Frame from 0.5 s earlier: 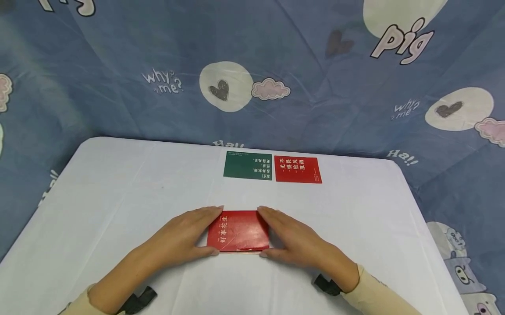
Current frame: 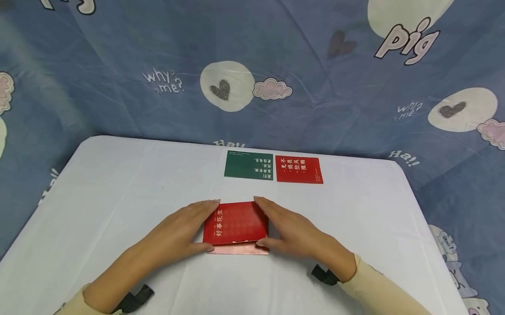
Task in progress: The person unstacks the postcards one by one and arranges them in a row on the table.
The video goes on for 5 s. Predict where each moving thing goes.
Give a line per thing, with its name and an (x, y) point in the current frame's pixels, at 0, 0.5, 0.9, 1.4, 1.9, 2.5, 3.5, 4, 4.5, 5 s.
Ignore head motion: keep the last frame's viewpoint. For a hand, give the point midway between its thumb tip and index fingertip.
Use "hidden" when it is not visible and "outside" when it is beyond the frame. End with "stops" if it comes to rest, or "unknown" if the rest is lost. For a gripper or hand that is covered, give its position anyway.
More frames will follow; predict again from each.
red postcard with small vertical text 好事花生: (235, 223) (228, 214) (226, 206) (225, 199) (218, 191) (213, 186) (205, 176) (200, 171) (194, 170) (194, 165)
red postcard with large text 永怀善意: (238, 249) (238, 249) (238, 249) (238, 249) (238, 249) (238, 249) (238, 249) (238, 249) (238, 249) (233, 229)
left hand: (209, 225) (201, 216) (200, 209) (198, 201) (193, 194) (189, 190) (181, 178) (178, 172) (178, 170) (177, 166)
right hand: (249, 221) (243, 212) (241, 205) (239, 197) (233, 190) (227, 184) (218, 176) (214, 171) (208, 169) (207, 165)

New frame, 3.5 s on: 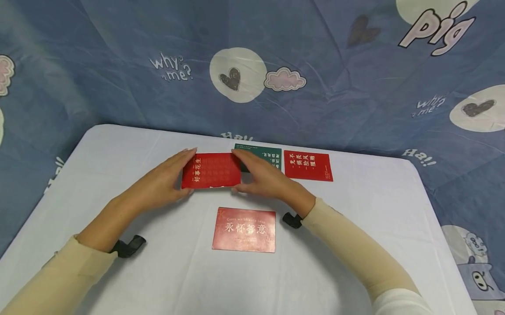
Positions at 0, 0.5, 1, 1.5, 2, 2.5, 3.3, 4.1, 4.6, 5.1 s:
red postcard with small vertical text 好事花生: (211, 170) (207, 164) (201, 163) (201, 158) (202, 154) stops
left hand: (187, 171) (184, 165) (184, 163) (183, 159) (184, 153) (186, 150) (186, 151) (195, 159) (206, 182) (219, 214)
right hand: (225, 170) (221, 165) (215, 162) (214, 159) (213, 156) (213, 154) (214, 156) (220, 164) (228, 182) (242, 206)

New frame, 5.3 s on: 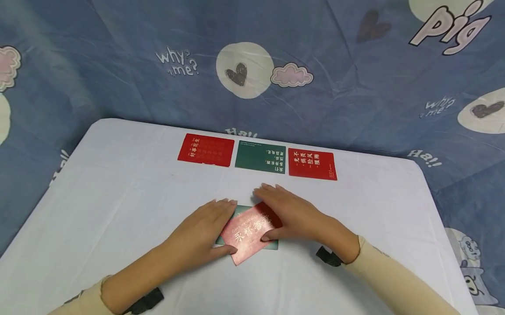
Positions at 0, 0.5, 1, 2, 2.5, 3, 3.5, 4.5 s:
left hand: (228, 226) (234, 239) (235, 240) (234, 240) (234, 238) (235, 239) stops
right hand: (251, 215) (263, 222) (263, 221) (264, 228) (265, 227) (265, 228) (263, 235) (261, 237)

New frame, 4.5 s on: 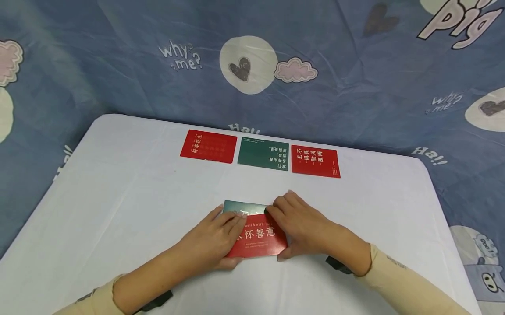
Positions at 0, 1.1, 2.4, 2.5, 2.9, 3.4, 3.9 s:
red postcard with large text 永怀善意: (256, 235) (254, 231) (229, 201) (225, 198) (211, 192) (196, 184) (196, 180)
left hand: (235, 239) (233, 235) (206, 203) (202, 200) (188, 193) (178, 186) (178, 182)
right hand: (264, 234) (264, 231) (242, 206) (238, 204) (223, 198) (209, 190) (208, 185)

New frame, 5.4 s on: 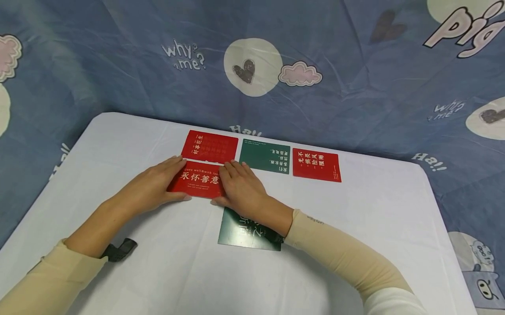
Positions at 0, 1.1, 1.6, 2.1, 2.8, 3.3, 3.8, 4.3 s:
left hand: (180, 180) (197, 189) (218, 218) (219, 223) stops
right hand: (210, 185) (223, 189) (254, 220) (268, 230) stops

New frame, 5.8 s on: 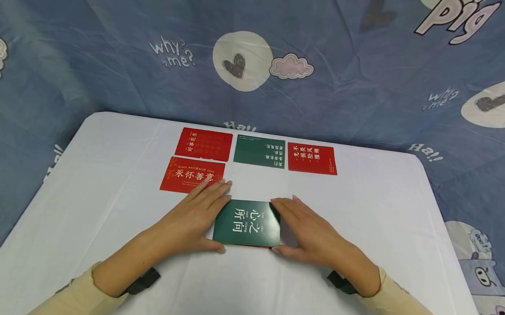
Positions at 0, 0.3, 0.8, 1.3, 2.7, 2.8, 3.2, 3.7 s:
right hand: (265, 224) (264, 223) (264, 224) (264, 226) (261, 231) (261, 231) (259, 232) (258, 235)

